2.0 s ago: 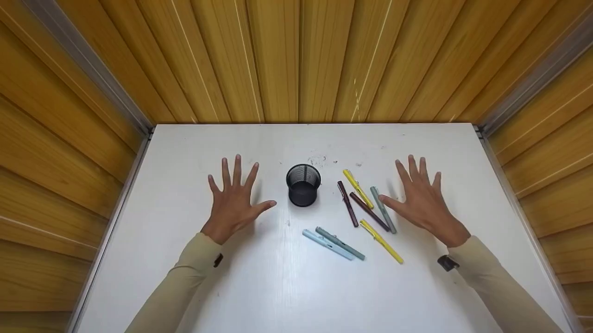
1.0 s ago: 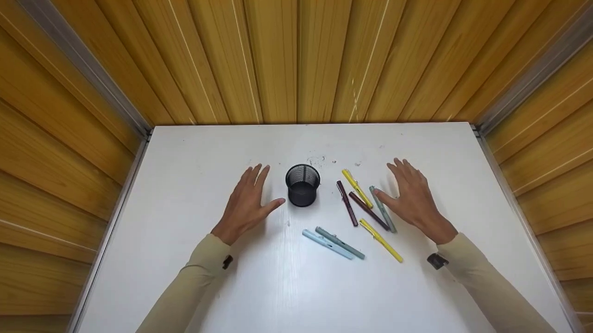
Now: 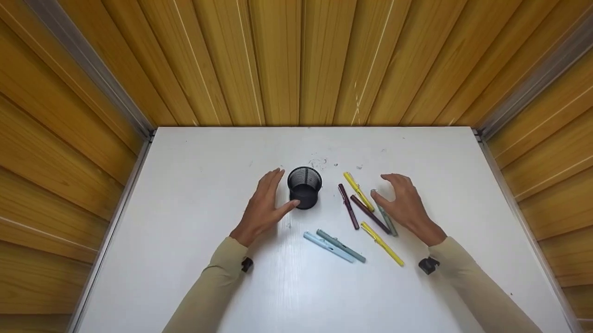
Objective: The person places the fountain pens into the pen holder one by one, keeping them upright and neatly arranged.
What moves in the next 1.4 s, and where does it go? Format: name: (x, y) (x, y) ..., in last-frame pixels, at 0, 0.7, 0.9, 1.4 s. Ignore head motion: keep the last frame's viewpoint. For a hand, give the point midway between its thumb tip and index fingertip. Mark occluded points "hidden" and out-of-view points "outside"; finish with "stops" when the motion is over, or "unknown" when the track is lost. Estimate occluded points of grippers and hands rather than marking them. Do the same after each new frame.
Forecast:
right hand: (382, 188) (383, 196) (382, 199) (385, 203)

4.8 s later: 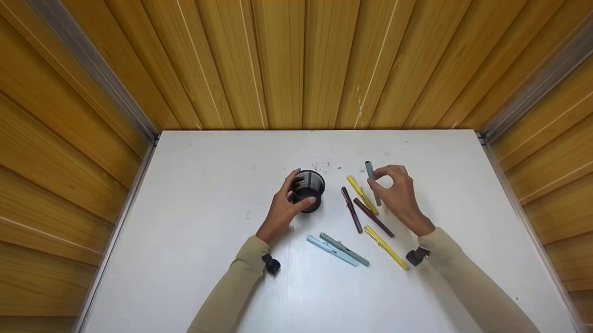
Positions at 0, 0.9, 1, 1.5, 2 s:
gray-green fountain pen: (373, 183) (354, 175) (351, 174) (344, 172) (335, 168)
right hand: (375, 181) (357, 174) (354, 174) (346, 171) (338, 167)

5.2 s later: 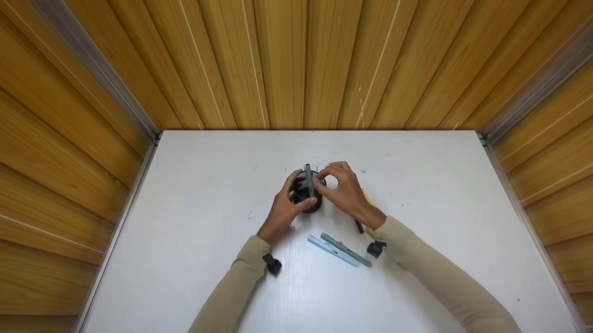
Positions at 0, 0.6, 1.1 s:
right hand: (321, 184) (339, 182) (350, 183)

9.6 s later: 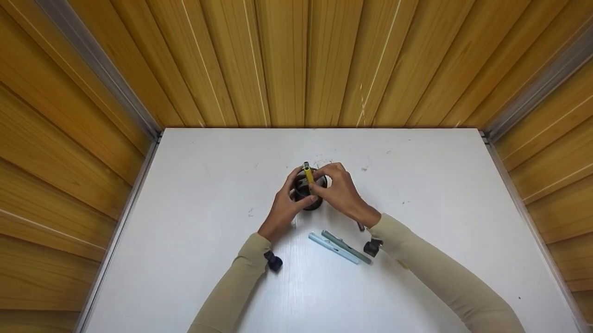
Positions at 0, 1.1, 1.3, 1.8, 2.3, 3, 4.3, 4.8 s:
yellow fountain pen: (310, 179) (302, 189) stops
right hand: (316, 184) (334, 189) (341, 190) (350, 208) (355, 219) (350, 240) (347, 244) (345, 242)

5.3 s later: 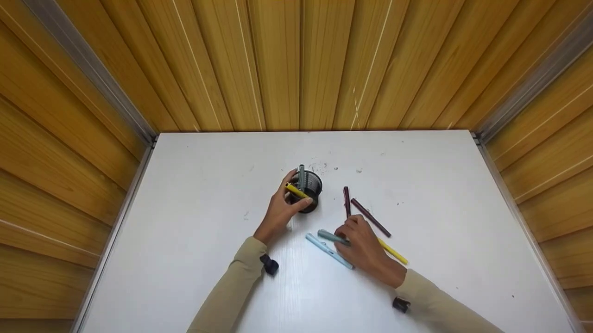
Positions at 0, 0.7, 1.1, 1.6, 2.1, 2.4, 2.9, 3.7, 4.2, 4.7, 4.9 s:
gray-green fountain pen: (338, 240) (345, 220) (348, 208) (342, 197) (336, 189) (334, 184) (334, 179) (330, 171) (323, 167) (316, 169) (314, 171)
right hand: (342, 241) (347, 224) (350, 212) (346, 202) (340, 194) (339, 190) (338, 184) (333, 172) (326, 168) (319, 170) (317, 171)

